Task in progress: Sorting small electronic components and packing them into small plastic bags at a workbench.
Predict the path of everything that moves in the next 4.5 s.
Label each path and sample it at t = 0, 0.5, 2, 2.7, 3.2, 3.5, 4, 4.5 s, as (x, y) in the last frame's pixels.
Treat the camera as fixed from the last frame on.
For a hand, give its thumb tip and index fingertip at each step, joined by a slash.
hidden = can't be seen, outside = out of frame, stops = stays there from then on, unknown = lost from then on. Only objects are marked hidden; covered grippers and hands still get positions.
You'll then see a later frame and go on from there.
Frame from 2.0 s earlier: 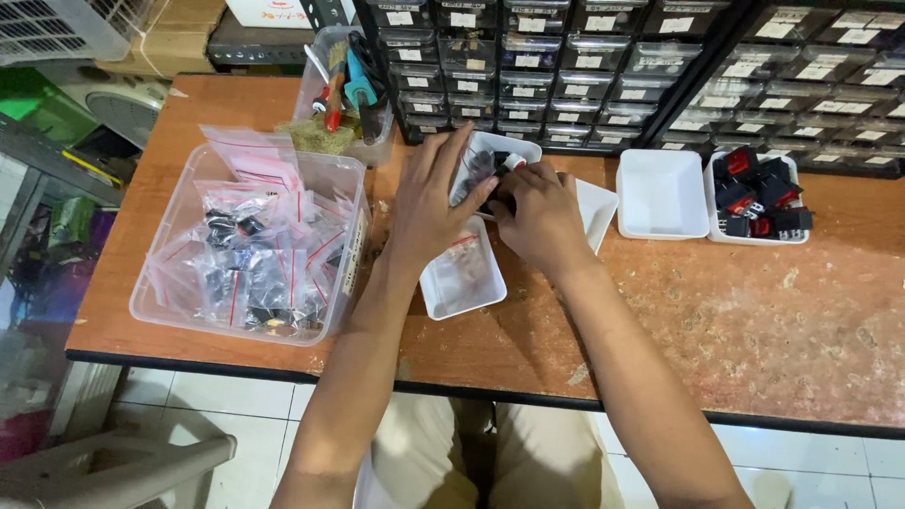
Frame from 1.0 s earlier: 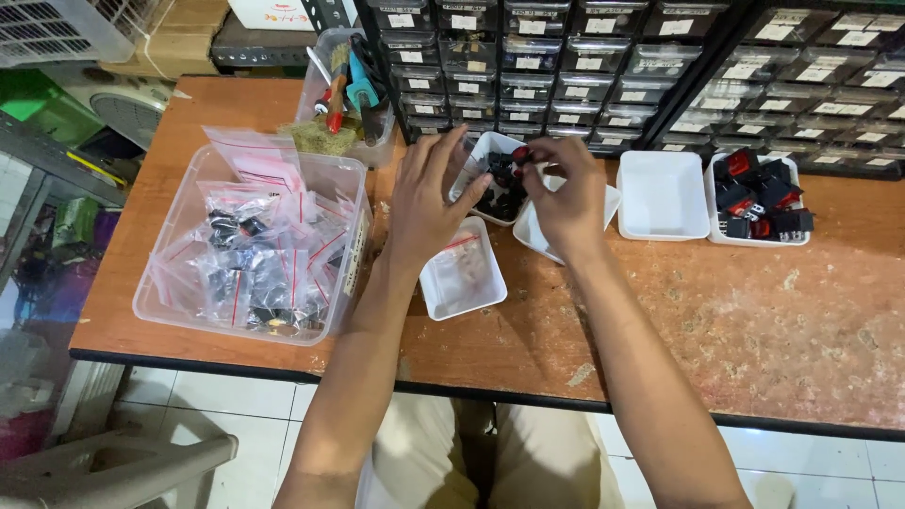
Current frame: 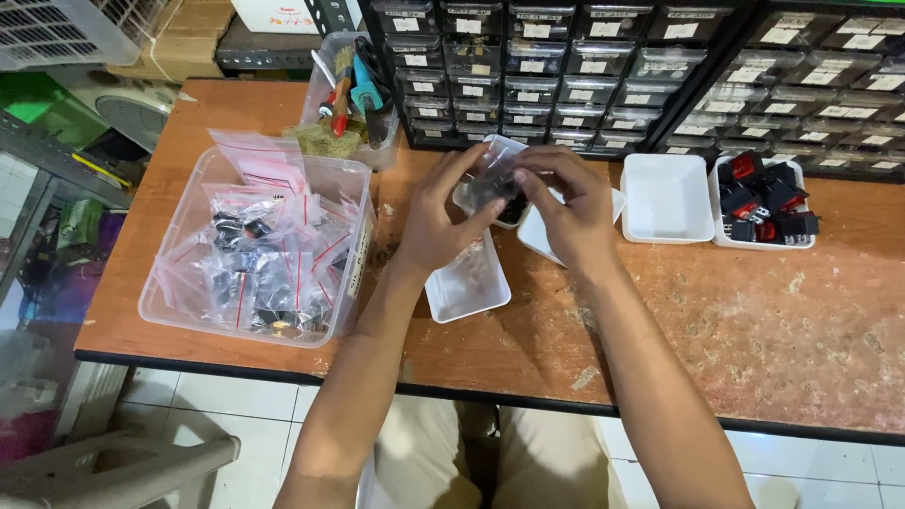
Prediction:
small clear zip bag with red seal: (492, 175) (502, 178) (507, 201) (519, 177) (510, 145) (498, 137) (503, 153) (503, 158)
left hand: (504, 203)/(490, 147) (497, 192)/(493, 173) (504, 210)/(491, 166) (490, 196)/(483, 164) (486, 177)/(470, 159) (482, 177)/(473, 165) (499, 192)/(504, 155) (500, 198)/(500, 150)
right hand: (516, 172)/(512, 163) (506, 190)/(511, 175) (525, 195)/(510, 198) (533, 178)/(528, 174) (516, 178)/(522, 166) (518, 174)/(528, 152) (506, 187)/(509, 170) (503, 189)/(505, 180)

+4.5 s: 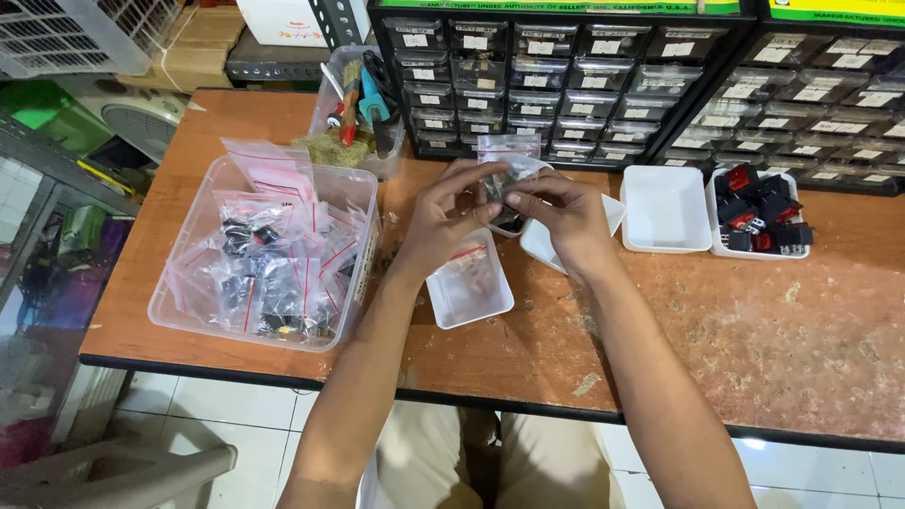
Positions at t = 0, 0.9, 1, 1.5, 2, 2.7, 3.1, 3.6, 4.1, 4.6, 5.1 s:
small clear zip bag with red seal: (506, 168) (504, 163) (504, 164) (502, 162) (486, 146) (478, 141) (491, 148) (507, 163) (511, 167) (515, 176) (517, 172)
left hand: (504, 207)/(504, 161) (501, 196)/(502, 167) (499, 199)/(503, 172) (496, 202)/(499, 162) (483, 189)/(481, 146) (484, 205)/(470, 142) (492, 212)/(483, 148) (502, 205)/(504, 162) (501, 201)/(504, 164) (504, 203)/(509, 173) (508, 207)/(515, 175)
right hand: (506, 199)/(508, 190) (497, 203)/(498, 188) (496, 204)/(498, 189) (522, 184)/(520, 176) (521, 191)/(516, 193) (517, 193)/(512, 186) (519, 186)/(512, 185) (511, 195)/(515, 181) (508, 198)/(511, 187) (508, 198)/(512, 189) (514, 191)/(510, 181)

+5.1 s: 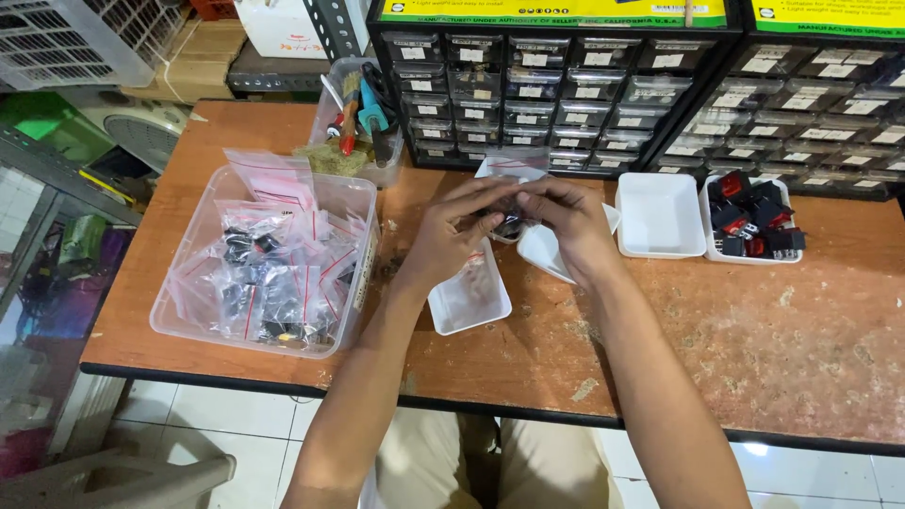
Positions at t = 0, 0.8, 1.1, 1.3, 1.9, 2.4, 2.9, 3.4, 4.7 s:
small clear zip bag with red seal: (513, 180) (505, 195) (503, 215) (502, 208) (498, 187) (499, 185) (502, 186) (501, 184) (510, 205)
left hand: (505, 214)/(512, 182) (504, 218)/(506, 174) (506, 220)/(514, 176) (499, 223)/(497, 166) (490, 213)/(479, 153) (498, 219)/(480, 150) (495, 216)/(485, 148) (495, 216)/(499, 177) (509, 224)/(504, 173)
right hand: (511, 198)/(507, 188) (504, 208)/(508, 187) (503, 219)/(505, 202) (513, 196)/(510, 190) (511, 202)/(511, 184) (501, 212)/(504, 190) (496, 216)/(500, 199) (508, 200)/(510, 191) (517, 185)/(517, 181)

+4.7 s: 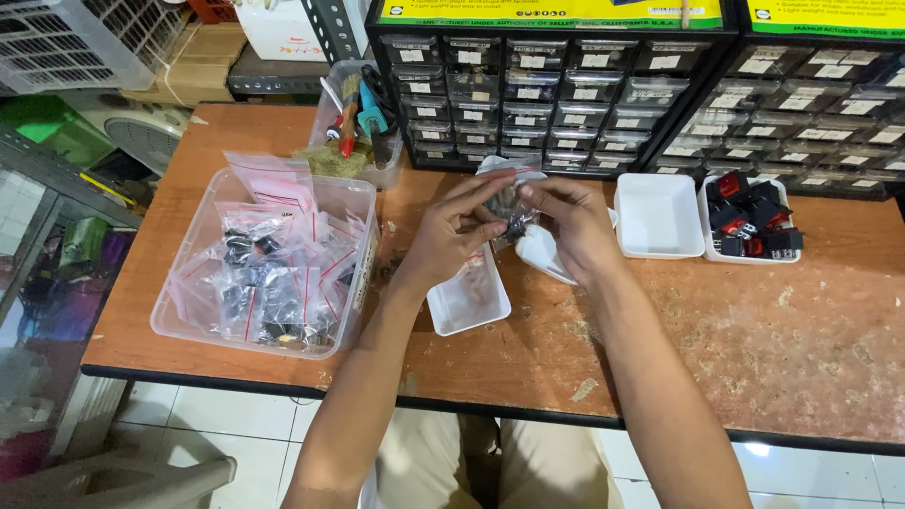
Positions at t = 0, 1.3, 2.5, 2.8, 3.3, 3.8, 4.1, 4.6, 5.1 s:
small clear zip bag with red seal: (509, 205) (517, 217) (503, 207) (490, 186) (208, 201) hidden hidden hidden hidden
small clear zip bag with red seal: (470, 280) (470, 280) (470, 280) (470, 280) (470, 280) (470, 280) (470, 280) (470, 280) (425, 261)
small white square plastic tray: (468, 287) (468, 287) (468, 287) (468, 287) (468, 287) (460, 275) (435, 258) stops
small black and red rocker switch: (503, 202) (523, 241) (501, 218) hidden hidden hidden hidden hidden hidden
left hand: (507, 225)/(503, 173) (514, 232)/(512, 173) (483, 189)/(489, 187) (466, 173)/(469, 167) (193, 197)/(180, 187) (464, 324)/(463, 321) (446, 307)/(446, 298) (447, 311)/(454, 285) (448, 296)/(454, 294)
right hand: (516, 185)/(516, 182) (525, 168)/(529, 169) (518, 192)/(518, 189) (536, 176)/(529, 162) (519, 187)/(520, 179) (512, 201)/(511, 194) (513, 200)/(508, 199) stops

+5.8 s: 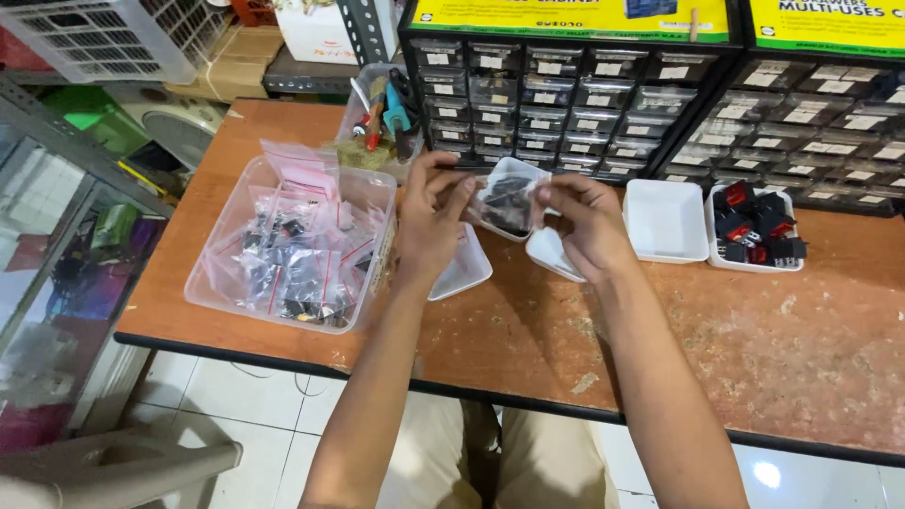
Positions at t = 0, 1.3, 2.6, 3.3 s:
left hand: (474, 181)/(461, 161) (487, 171)/(498, 187) (509, 188)/(509, 215) (504, 210)/(494, 213)
right hand: (540, 193)/(539, 187) (515, 207)/(509, 205) (520, 197)/(518, 199) (524, 202)/(530, 199)

